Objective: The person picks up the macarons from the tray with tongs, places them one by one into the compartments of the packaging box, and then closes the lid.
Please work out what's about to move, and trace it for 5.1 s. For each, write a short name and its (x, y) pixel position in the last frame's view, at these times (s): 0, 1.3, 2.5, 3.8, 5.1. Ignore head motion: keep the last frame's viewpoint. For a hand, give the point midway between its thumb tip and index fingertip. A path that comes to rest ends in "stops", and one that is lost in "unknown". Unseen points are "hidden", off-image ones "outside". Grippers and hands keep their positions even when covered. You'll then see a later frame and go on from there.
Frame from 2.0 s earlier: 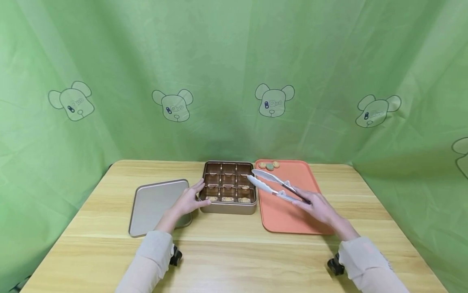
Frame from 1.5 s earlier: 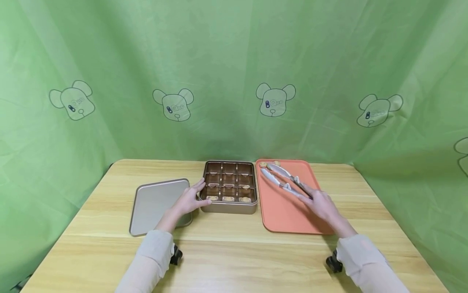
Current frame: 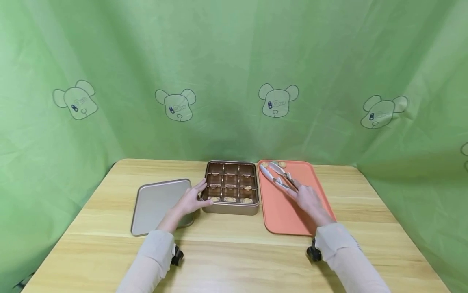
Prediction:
white and metal tongs: (283, 181) (289, 185) (288, 185) (268, 189) (271, 187)
yellow macaron: (265, 165) (268, 170) (260, 167) (237, 176) (230, 187)
right hand: (300, 184) (310, 189) (310, 191) (292, 192) (294, 191)

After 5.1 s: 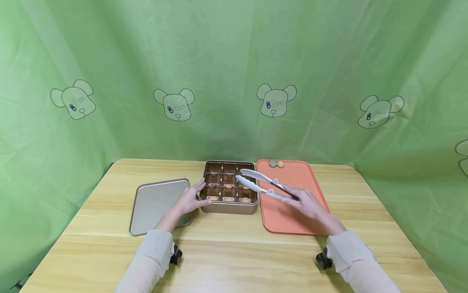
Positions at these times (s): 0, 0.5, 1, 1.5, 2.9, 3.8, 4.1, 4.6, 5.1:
white and metal tongs: (269, 186) (280, 185) (294, 183) (302, 184) (300, 178) (300, 178) (298, 178) (294, 178) (287, 179)
yellow macaron: (280, 164) (280, 164) (280, 164) (280, 164) (281, 164) (279, 163) (276, 162) (269, 160) (258, 161)
right hand: (292, 190) (300, 188) (315, 189) (323, 189) (316, 183) (319, 183) (318, 184) (314, 184) (307, 184)

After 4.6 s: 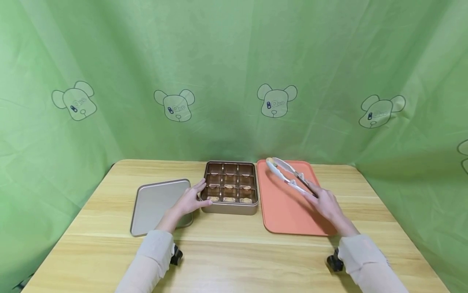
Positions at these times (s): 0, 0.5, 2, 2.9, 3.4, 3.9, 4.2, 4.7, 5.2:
white and metal tongs: (295, 178) (288, 179) (248, 187) (249, 186) (266, 181) (280, 176) (286, 176) (291, 179) (290, 179)
yellow macaron: (269, 160) (259, 161) (218, 175) (212, 185) stops
right hand: (315, 184) (308, 184) (270, 190) (271, 189) (287, 185) (301, 181) (303, 179) (310, 183) (308, 185)

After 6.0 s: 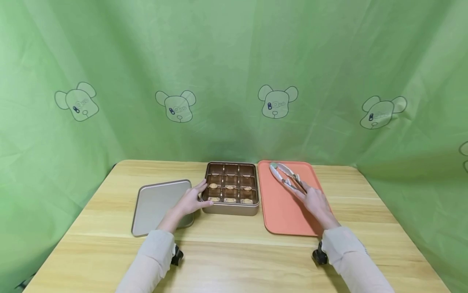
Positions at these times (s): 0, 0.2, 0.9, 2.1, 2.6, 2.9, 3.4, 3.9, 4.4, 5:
white and metal tongs: (291, 180) (291, 180) (287, 180) (280, 181) (280, 181) (282, 182) (285, 179) (289, 179) (300, 180) (319, 183)
green macaron: (273, 166) (273, 165) (261, 162) (247, 175) stops
right hand: (308, 184) (309, 184) (308, 185) (301, 186) (301, 187) (303, 187) (305, 185) (307, 185) (320, 186) (336, 189)

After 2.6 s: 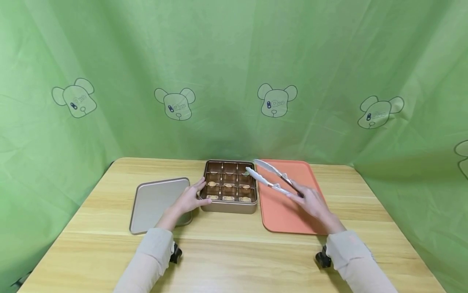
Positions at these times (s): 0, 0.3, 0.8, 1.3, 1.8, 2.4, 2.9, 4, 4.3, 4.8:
white and metal tongs: (279, 180) (281, 181) (284, 178) (287, 178) (299, 179) (317, 182) (337, 185) (347, 195) stops
right hand: (299, 186) (301, 186) (303, 184) (305, 184) (318, 185) (333, 188) (346, 197) (358, 206) (359, 208) (360, 209)

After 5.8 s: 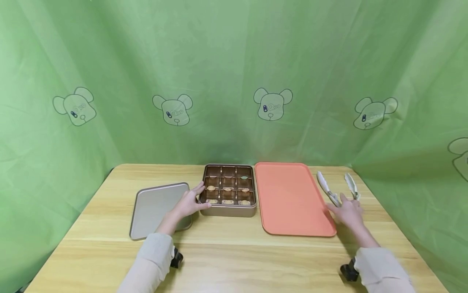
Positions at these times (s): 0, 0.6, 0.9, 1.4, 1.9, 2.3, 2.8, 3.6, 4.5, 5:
left hand: (220, 195) (220, 194) (219, 192) (209, 189) (187, 194) (173, 196) (156, 202) (142, 221) (146, 227) (149, 227)
right hand: (342, 197) (318, 194) (303, 193) (287, 194) (269, 192) (249, 192) (230, 198) (213, 209) (201, 214) (200, 216)

